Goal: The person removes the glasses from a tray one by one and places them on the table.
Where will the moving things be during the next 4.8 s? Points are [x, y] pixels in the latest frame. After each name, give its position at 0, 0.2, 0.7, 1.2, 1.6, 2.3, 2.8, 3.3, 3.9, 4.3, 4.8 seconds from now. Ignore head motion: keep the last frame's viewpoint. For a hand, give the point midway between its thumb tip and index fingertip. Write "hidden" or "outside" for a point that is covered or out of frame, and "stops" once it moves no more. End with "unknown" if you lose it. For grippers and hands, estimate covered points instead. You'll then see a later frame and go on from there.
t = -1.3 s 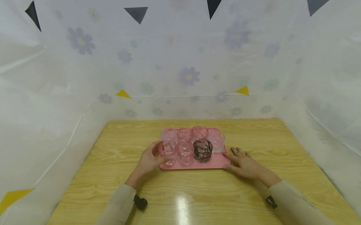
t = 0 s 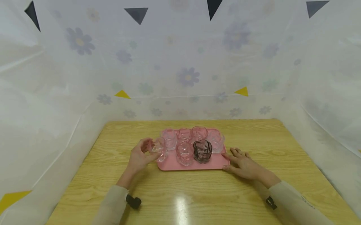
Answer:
pink faceted glass: [159, 149] [151, 147] [135, 142] [123, 141] [116, 140] [112, 139] stops
left hand: [158, 147] [151, 144] [134, 139] [122, 137] [117, 136] [111, 135] [111, 135] [110, 126] [139, 127] [155, 131] [164, 134]

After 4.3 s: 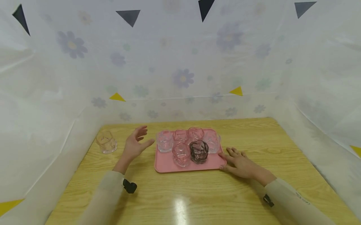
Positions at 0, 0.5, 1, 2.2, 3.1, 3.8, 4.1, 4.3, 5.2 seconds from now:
clear faceted glass: [165, 142] [165, 142] [165, 141] [165, 141] [160, 139] [140, 138] [134, 139] [131, 139] [125, 140]
left hand: [151, 133] [160, 136] [162, 138] [164, 139] [160, 136] [140, 135] [133, 136] [130, 137] [123, 137]

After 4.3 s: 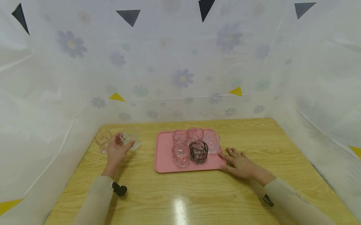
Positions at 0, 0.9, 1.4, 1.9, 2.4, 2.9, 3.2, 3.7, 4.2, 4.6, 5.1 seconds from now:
left hand: [129, 137] [123, 137] [125, 138] [124, 138] [121, 135] [138, 136] [157, 140] [172, 147] [178, 150] [182, 152] [183, 153]

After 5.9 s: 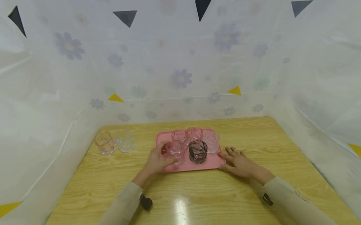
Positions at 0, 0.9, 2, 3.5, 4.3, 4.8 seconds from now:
pink faceted glass: [175, 153] [151, 139] [144, 140] stops
left hand: [177, 151] [153, 138] [146, 139] [145, 137] [148, 131] [167, 134]

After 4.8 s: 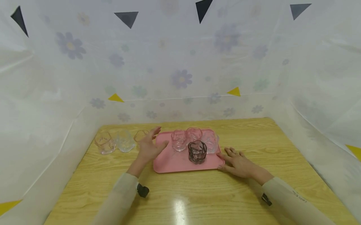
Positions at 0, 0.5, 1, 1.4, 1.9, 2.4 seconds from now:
left hand: [166, 134] [178, 138] [180, 136] stops

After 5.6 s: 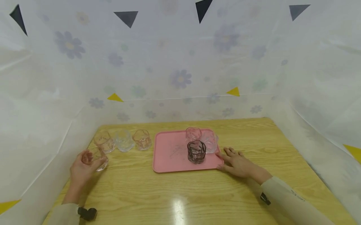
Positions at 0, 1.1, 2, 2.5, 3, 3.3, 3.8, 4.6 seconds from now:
dark smoky faceted glass: [196, 152] [196, 152] [196, 152] [196, 152] [196, 152] [196, 152] [196, 152] [177, 149]
left hand: [98, 154] [124, 140] [179, 145] [193, 150] [197, 149] [198, 150] [198, 151] [179, 149]

